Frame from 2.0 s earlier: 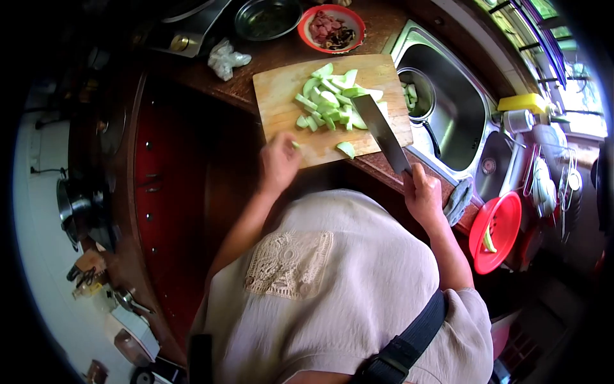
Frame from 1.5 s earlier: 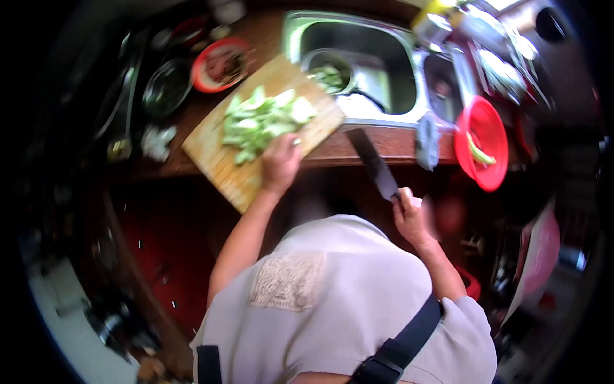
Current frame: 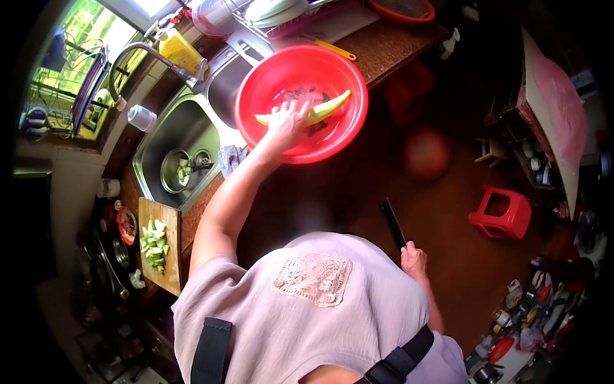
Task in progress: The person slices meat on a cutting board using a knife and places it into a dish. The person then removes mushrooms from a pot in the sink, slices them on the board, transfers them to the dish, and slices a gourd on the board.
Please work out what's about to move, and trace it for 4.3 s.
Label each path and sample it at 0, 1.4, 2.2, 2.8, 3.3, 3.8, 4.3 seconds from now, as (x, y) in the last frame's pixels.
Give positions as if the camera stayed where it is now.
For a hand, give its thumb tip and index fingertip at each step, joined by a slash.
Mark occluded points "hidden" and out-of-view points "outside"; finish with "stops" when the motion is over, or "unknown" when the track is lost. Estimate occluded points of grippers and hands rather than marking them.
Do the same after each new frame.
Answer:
kitchen cleaver: (394, 226) hidden (153, 254) (154, 254) stops
long peeled green gourd: (305, 114) (166, 315) (161, 279) (163, 280) stops
left hand: (302, 133)/(308, 103) (164, 324)/(159, 317) (163, 290)/(155, 277) (166, 293)/(155, 285) (166, 293)/(155, 286) (169, 293)/(159, 288) (165, 290)/(156, 284)
right hand: (402, 249)/(407, 249) (179, 280)/(179, 277) (158, 244)/(158, 241) (158, 244)/(157, 242) (159, 247)/(157, 245) (162, 247)/(160, 245) (157, 242)/(154, 242)

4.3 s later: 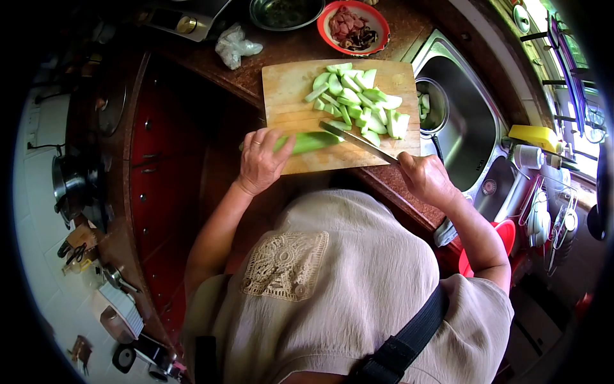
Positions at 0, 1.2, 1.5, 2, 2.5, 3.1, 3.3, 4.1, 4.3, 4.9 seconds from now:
kitchen cleaver: (359, 143) (340, 138) (355, 133) (347, 137) (357, 136) (347, 140) (348, 136) stops
left hand: (285, 153)/(294, 137) (290, 158)/(303, 149) (298, 153)/(315, 140) (299, 152)/(313, 135) (305, 157)/(318, 140) (306, 157)/(317, 141) (306, 152)/(320, 136) (304, 152)/(317, 129) (302, 151)/(319, 127) (307, 149)/(321, 131)
right hand: (406, 169)/(408, 165) (386, 159)/(386, 154) (398, 157)/(402, 155) (391, 161)/(392, 157) (402, 163)/(405, 159) (390, 163)/(391, 157) (394, 159)/(394, 155) (391, 162)/(391, 158) (394, 157)/(394, 153) (389, 160)/(393, 157)

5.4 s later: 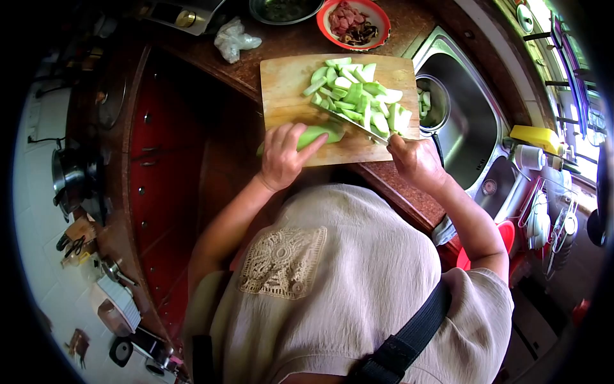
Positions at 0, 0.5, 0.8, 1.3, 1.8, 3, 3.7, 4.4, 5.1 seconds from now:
kitchen cleaver: (351, 123) (349, 133) (350, 132) (362, 136) (354, 122) (362, 135) (355, 126) (346, 130) (345, 129)
right hand: (395, 151)/(397, 148) (393, 161)/(397, 156) (396, 158)/(395, 155) (407, 163)/(409, 160) (397, 153)/(399, 150) (403, 164)/(410, 160) (396, 153)/(400, 151) (384, 159)/(388, 156) (381, 160)/(387, 156)

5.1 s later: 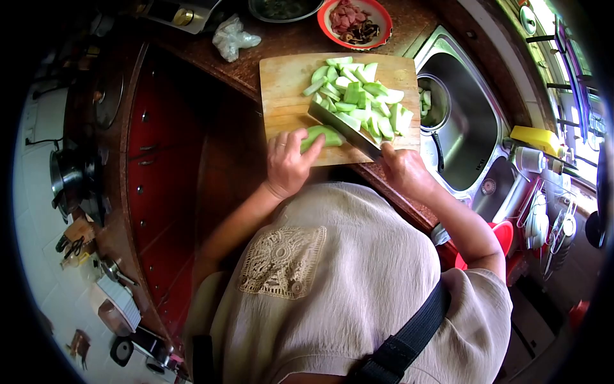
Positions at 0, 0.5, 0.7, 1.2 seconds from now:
kitchen cleaver: (345, 130) (354, 124) (358, 131) (337, 126)
right hand: (382, 161)/(388, 158) (395, 156)/(400, 153) (400, 164)/(405, 160) (381, 152)/(385, 148)

